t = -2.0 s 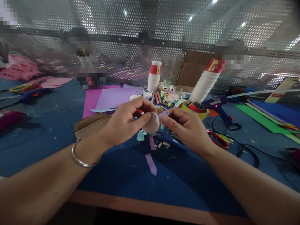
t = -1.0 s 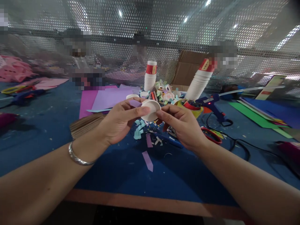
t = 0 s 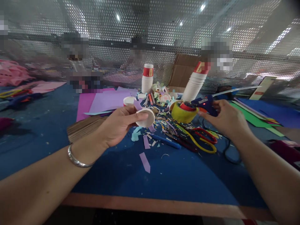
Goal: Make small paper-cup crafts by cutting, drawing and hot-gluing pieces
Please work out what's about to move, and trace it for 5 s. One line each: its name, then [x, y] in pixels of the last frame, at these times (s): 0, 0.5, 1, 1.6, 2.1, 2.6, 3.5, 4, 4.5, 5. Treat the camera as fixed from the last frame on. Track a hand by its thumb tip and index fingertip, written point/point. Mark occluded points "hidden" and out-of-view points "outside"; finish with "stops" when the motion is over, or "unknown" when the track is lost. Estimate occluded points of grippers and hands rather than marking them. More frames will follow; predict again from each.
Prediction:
white cup-base craft with paper tabs: [145, 117] [149, 122] [152, 126] [154, 129] [154, 129] [154, 128] [155, 127] [152, 122] stops
blue hot glue gun: [206, 103] [219, 94] [200, 104] [198, 107] [196, 107] [195, 107] [197, 106] stops
left hand: [150, 114]/[150, 113] [154, 122]/[152, 121] [158, 130]/[154, 126] [158, 132]/[154, 127] [157, 132]/[154, 126] [158, 132]/[153, 126] [159, 131]/[154, 127] [156, 126]/[148, 120] [157, 127]/[149, 121] [157, 127]/[149, 123]
right hand: [201, 112]/[210, 107] [208, 107]/[223, 103] [197, 119]/[207, 118] [197, 118]/[206, 122] [197, 120]/[202, 117] [199, 119]/[197, 114] [197, 118]/[204, 117] stops

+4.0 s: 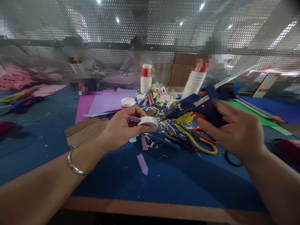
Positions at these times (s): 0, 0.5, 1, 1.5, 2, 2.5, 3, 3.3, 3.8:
blue hot glue gun: [197, 104] [196, 105] [196, 105] [195, 105] [195, 104] [196, 104] [195, 105] [203, 97] hidden
right hand: [196, 119]/[203, 116] [195, 118]/[203, 115] [196, 116]/[203, 116] [197, 116]/[202, 114] [198, 117]/[201, 109] [198, 116]/[202, 111] [197, 117]/[203, 114] [202, 111]/[209, 109] unknown

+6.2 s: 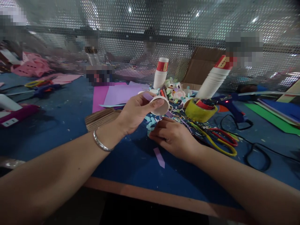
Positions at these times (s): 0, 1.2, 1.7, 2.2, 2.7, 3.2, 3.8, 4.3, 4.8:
white cup-base craft with paper tabs: [159, 106] [157, 123] [157, 131] [155, 127] [152, 111] [156, 112] [152, 125] [153, 133] [153, 136]
small light-blue paper piece: hidden [172, 124] [167, 132] [166, 130] [166, 114] [167, 115] [157, 135] [157, 145] [156, 149]
small light-blue paper piece: hidden hidden hidden hidden hidden hidden [173, 121] [164, 128] [163, 132]
left hand: [167, 100]/[162, 101] [175, 104]/[161, 124] [179, 117]/[163, 131] [176, 106]/[162, 123] [163, 87]/[154, 111] [171, 95]/[159, 113] [166, 100]/[163, 125] [174, 110]/[156, 132] [175, 119]/[154, 133]
right hand: [151, 135]/[152, 139] [183, 138]/[174, 135] [179, 143]/[168, 142] [177, 142]/[171, 137] [154, 141]/[155, 136] [158, 132]/[157, 134] [181, 129]/[177, 128] [178, 139]/[169, 140] [174, 141]/[167, 142]

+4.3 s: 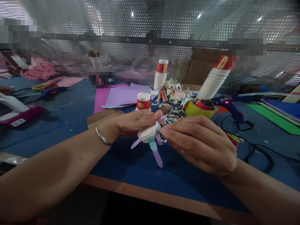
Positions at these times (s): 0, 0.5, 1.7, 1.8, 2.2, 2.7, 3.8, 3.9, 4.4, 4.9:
white cup-base craft with paper tabs: [149, 133] [148, 135] [153, 129] [153, 130] [152, 134] [154, 123] [154, 129] [154, 129] [154, 132] [154, 119]
small light-blue paper piece: [153, 144] [151, 148] [160, 140] [160, 140] [158, 145] hidden [161, 139] [161, 139] [161, 142] hidden
small light-blue paper piece: [159, 128] [158, 132] [163, 125] [163, 125] [164, 123] [165, 121] [163, 124] stops
left hand: [168, 110]/[153, 131] [168, 119]/[151, 133] [172, 115]/[156, 126] [173, 115]/[156, 126] [171, 120]/[157, 128] [169, 104]/[155, 120] [175, 113]/[163, 128] [175, 115]/[161, 128] [177, 120]/[161, 129] [166, 99]/[158, 121]
right hand: [173, 138]/[163, 140] [169, 141]/[161, 141] [160, 129]/[166, 128] [160, 130]/[167, 128] [161, 134]/[166, 131] [159, 134]/[162, 120] [163, 126]/[168, 130] [163, 126]/[166, 130] [163, 126]/[166, 131] [161, 125]/[164, 128]

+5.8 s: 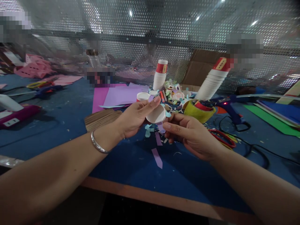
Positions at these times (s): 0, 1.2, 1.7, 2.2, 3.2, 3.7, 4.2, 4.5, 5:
white cup-base craft with paper tabs: [156, 114] [160, 108] [159, 109] [171, 92] [196, 94] stops
red and white paper cup: [143, 97] [143, 97] [143, 97] [143, 97] [143, 97] [143, 97] [146, 87] [161, 95] [161, 95]
dark utility knife: hidden hidden hidden hidden [202, 140] [202, 140] [202, 140] [195, 134] [191, 134]
left hand: [166, 97]/[162, 114] [165, 111]/[163, 109] [165, 110]/[164, 108] [151, 96]/[144, 94] [167, 119]/[162, 120] [147, 96]/[142, 84] [146, 91]/[140, 85] [157, 96]/[154, 100] [156, 99]/[155, 101]
right hand: [161, 124]/[164, 126] [167, 116]/[171, 118] [166, 114]/[168, 118] [175, 95]/[178, 98] unknown

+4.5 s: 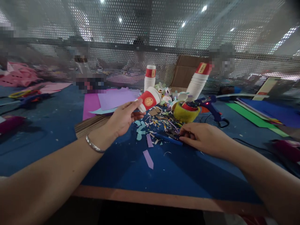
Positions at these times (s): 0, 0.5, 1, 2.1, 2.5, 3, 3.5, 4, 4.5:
red and white paper cup: [149, 100] [147, 100] [149, 102] [157, 99] [160, 102] stops
dark utility knife: [180, 134] [178, 134] [177, 128] [171, 123] [171, 123] [169, 121] stops
left hand: [145, 101]/[143, 106] [144, 104]/[143, 106] [144, 104]/[149, 108] [148, 105]/[155, 104] [151, 107]/[155, 108] [156, 110]/[151, 104] [159, 113]/[152, 104] stops
right hand: [181, 138]/[182, 139] [180, 138]/[181, 140] [178, 125]/[181, 128] [170, 112]/[168, 124] [168, 116]/[164, 130] [166, 118]/[169, 132] [167, 118]/[165, 132] stops

